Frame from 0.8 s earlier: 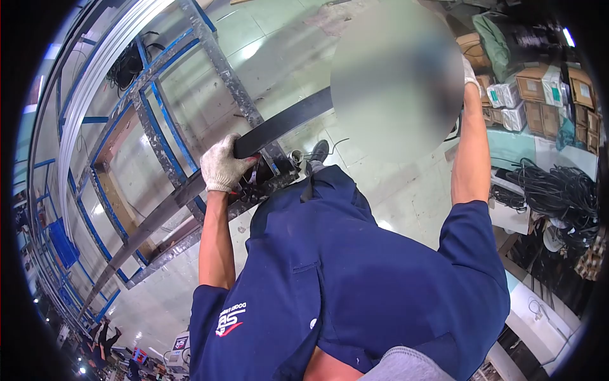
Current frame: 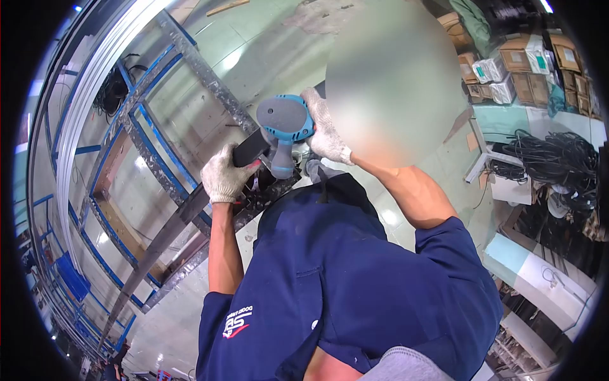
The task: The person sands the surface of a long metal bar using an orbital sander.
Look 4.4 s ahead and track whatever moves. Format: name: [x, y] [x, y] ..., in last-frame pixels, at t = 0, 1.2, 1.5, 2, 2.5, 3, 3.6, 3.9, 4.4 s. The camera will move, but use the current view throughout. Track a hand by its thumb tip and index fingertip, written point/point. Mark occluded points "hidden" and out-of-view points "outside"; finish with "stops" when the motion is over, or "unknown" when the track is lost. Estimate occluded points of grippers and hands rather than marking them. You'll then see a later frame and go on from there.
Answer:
blue and grey orbital sander: [285, 126] [404, 45] [331, 79] [304, 106] [413, 44] [380, 56] [315, 100] [387, 53] [424, 39]
right hand: [312, 131]/[313, 104] [407, 54]/[417, 43] [338, 95]/[354, 72] [323, 111]/[330, 88] [416, 54]/[426, 45] [383, 70]/[396, 52] [332, 107]/[343, 86] [387, 70]/[400, 50] [431, 44]/[436, 40]

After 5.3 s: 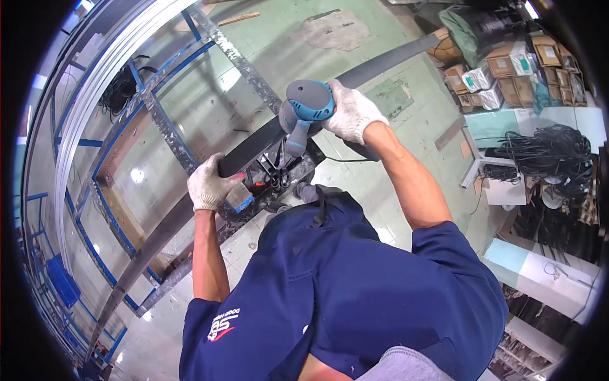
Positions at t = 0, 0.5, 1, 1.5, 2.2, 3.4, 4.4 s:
blue and grey orbital sander: [307, 108] [394, 56] [420, 56] [418, 56] [420, 52] [382, 68] [327, 100]
long dark metal bar: [253, 147] [263, 138] [268, 134] [267, 136] [268, 135] [261, 139] [259, 141]
right hand: [318, 112]/[332, 92] [399, 66]/[406, 55] [423, 64]/[429, 59] [420, 66]/[426, 61] [423, 62]/[428, 58] [391, 82]/[396, 66] [335, 108]/[346, 90]

